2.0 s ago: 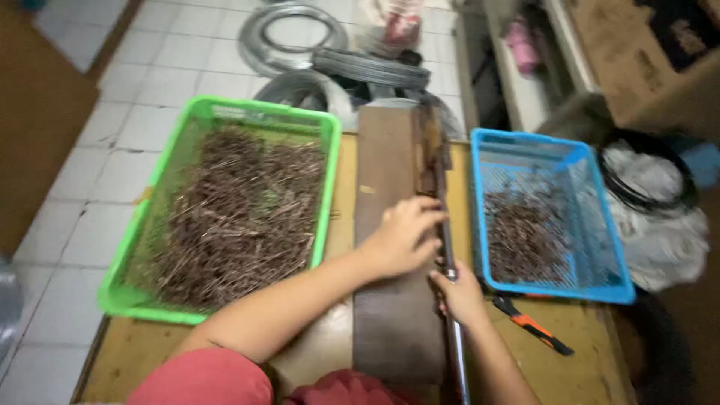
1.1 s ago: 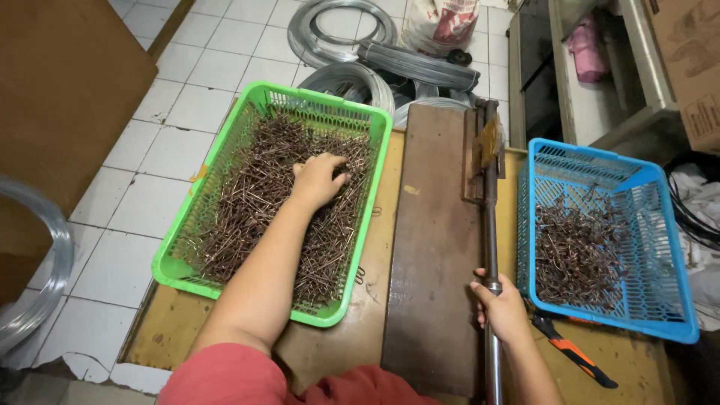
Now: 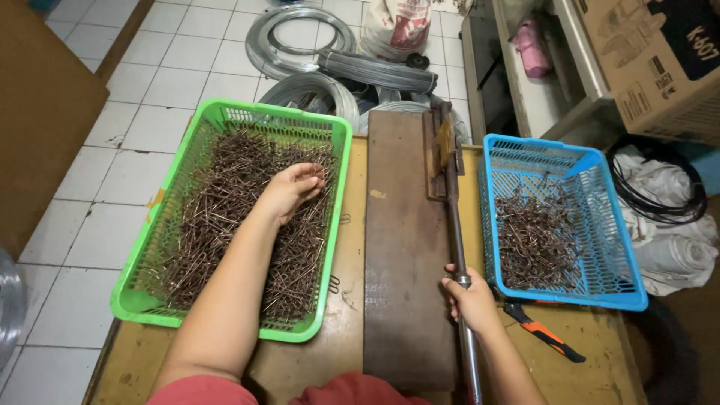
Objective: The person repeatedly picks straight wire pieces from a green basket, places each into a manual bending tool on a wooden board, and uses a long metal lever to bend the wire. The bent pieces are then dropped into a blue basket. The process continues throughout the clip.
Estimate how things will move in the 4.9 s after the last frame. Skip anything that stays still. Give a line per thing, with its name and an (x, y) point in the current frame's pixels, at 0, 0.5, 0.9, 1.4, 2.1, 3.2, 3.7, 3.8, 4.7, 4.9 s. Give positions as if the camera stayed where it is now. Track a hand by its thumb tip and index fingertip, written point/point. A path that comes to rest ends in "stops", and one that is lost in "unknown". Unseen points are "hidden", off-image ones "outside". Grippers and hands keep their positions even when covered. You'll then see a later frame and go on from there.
long metal lever: (460, 267) (460, 264) (458, 265) (489, 234) (492, 238) (485, 249) (471, 265) stops
short copper-colored wire piece: (316, 180) (326, 172) (342, 181) (398, 171) (429, 161) (432, 162) stops
left hand: (317, 182)/(322, 167) (325, 185)/(326, 167) (337, 184)/(338, 173) (396, 175)/(394, 164) (421, 166)/(421, 155) (426, 166)/(428, 158) stops
right hand: (444, 279)/(446, 268) (443, 278)/(446, 266) (448, 275)/(462, 247) (481, 254)/(489, 218) (484, 256)/(489, 220) (473, 266)/(481, 231) (463, 273)/(472, 245) stops

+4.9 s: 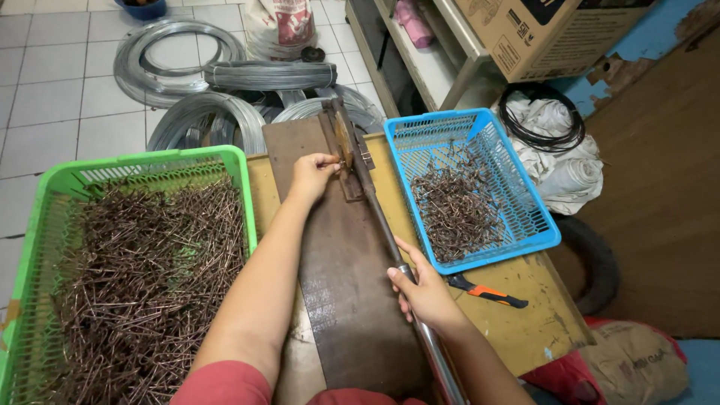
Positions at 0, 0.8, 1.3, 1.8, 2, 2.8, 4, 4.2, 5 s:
left hand: (340, 166)/(339, 157) (333, 167)/(326, 142) (449, 244)/(447, 208) (449, 248)/(451, 210) (448, 249)/(450, 211) (442, 248)/(450, 211) (333, 165)/(337, 162) (332, 167)/(337, 164) (343, 162)/(339, 163)
right hand: (392, 272)/(394, 239) (392, 271)/(396, 238) (388, 274)/(390, 259) (381, 280)/(388, 274) (381, 279)/(388, 275) (385, 268)/(393, 278) (382, 278)/(387, 236) (389, 275)/(395, 233) (390, 280)/(398, 241)

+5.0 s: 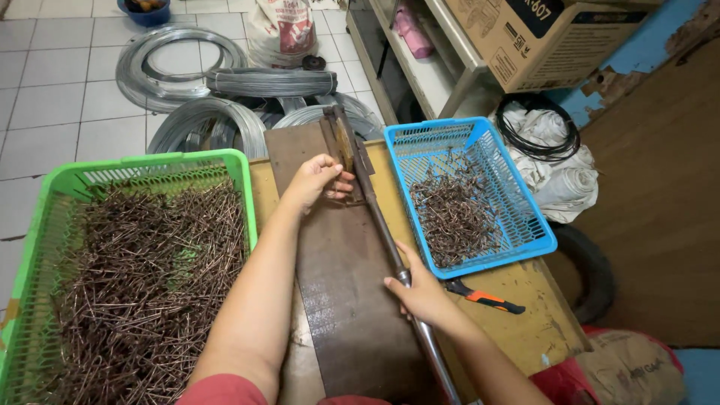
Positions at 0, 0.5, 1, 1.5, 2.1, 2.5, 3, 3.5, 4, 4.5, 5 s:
short copper-colored wire piece: (343, 171) (343, 175) (359, 221) hidden hidden hidden hidden hidden hidden hidden hidden
short copper-colored wire piece: hidden hidden hidden hidden hidden hidden hidden hidden (183, 206) (216, 209) (298, 197)
left hand: (342, 167)/(339, 168) (343, 170)/(343, 167) (359, 230)/(369, 219) (444, 258)/(440, 216) (413, 270)/(412, 233) (245, 205)/(233, 191) (215, 213)/(206, 211) (218, 218)/(218, 205) (193, 207)/(186, 203) (205, 214)/(201, 204) (302, 196)/(299, 196)
right hand: (387, 283)/(396, 245) (381, 281)/(391, 251) (381, 277)/(389, 255) (383, 282)/(383, 258) (388, 275)/(390, 259) (391, 274)/(394, 261) (391, 271)/(393, 260) (392, 273)/(393, 263) (390, 273)/(391, 264) (390, 272)/(392, 261) (389, 274)/(394, 242)

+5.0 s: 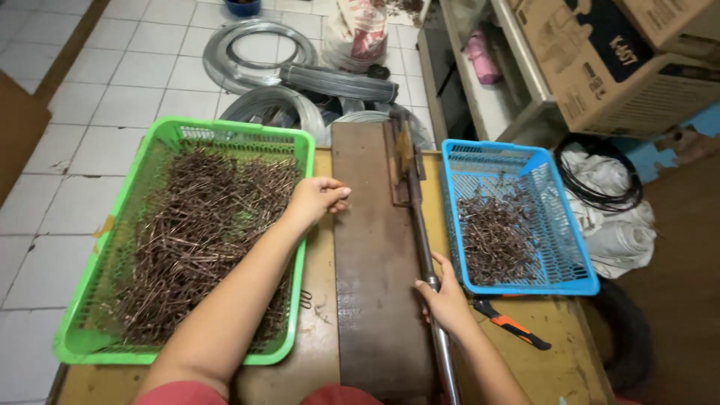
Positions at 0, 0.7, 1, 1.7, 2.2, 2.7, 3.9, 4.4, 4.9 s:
long metal lever: (429, 271) (448, 242) (443, 251) (437, 257) (432, 268) (429, 270) (429, 268) (426, 265) (423, 268)
short copper-colored wire piece: (347, 191) (385, 172) (391, 166) (391, 169) (392, 170) (394, 170) (393, 172) (404, 170) (404, 170)
left hand: (350, 191)/(347, 191) (383, 171)/(382, 171) (389, 164)/(383, 162) (389, 169)/(386, 163) (389, 171)/(387, 164) (392, 172)/(390, 164) (388, 165)/(383, 157) (473, 239)/(480, 212) (469, 244)/(477, 217)
right hand: (418, 282)/(428, 253) (435, 258)/(448, 218) (429, 267)/(445, 230) (426, 273)/(441, 234) (422, 275)/(432, 242) (419, 274)/(429, 245) (419, 275)/(427, 244) (416, 272)/(425, 248) (406, 280)/(415, 271)

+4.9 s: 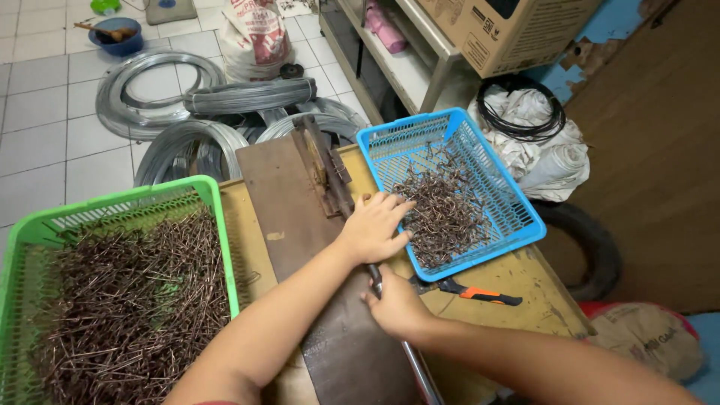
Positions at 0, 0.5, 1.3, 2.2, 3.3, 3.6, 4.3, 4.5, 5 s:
left hand: (412, 235)/(412, 203) (411, 238)/(413, 208) (415, 235)/(416, 200) (411, 233)/(412, 200) (311, 197)/(303, 169) (315, 202)/(313, 173) (314, 203)/(313, 173) (313, 199)/(301, 164) (310, 188)/(303, 173)
right hand: (362, 294)/(369, 280) (371, 291)/(374, 277) (373, 279)/(379, 270) (375, 284)/(380, 266) (369, 290)/(376, 257) (365, 294)/(372, 267) stops

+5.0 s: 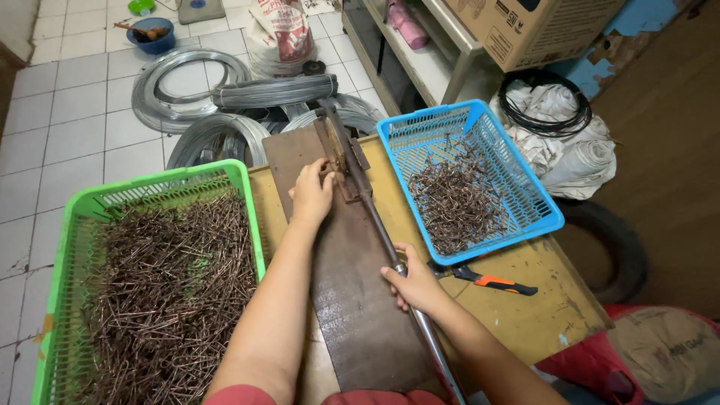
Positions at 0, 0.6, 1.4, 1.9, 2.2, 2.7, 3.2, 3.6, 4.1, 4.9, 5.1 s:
long metal lever: (396, 259) (393, 236) (396, 241) (397, 254) (391, 257) (390, 253) (396, 252) (395, 249) (391, 245) (396, 250) (399, 252)
short copper-colored wire piece: (336, 168) (331, 171) (327, 173) (317, 167) (317, 166) (323, 171) (298, 149) (396, 183) hidden hidden hidden
left hand: (332, 174)/(326, 160) (322, 168)/(324, 166) (324, 171)/(325, 174) (317, 158)/(317, 162) (319, 159)/(323, 163) (322, 162)/(324, 168) (303, 156)/(293, 144) (406, 190)/(406, 178) (439, 238)/(446, 207) (272, 197)/(262, 181) (200, 224)/(193, 212)
right hand: (384, 271)/(392, 250) (382, 249)/(391, 224) (384, 252)/(392, 227) (383, 264)/(391, 239) (379, 269)/(386, 247) (380, 266)/(382, 249) (385, 265)/(385, 248) (386, 267)/(386, 249) (383, 266)/(387, 279) (383, 265)/(382, 246) (387, 264)/(385, 249)

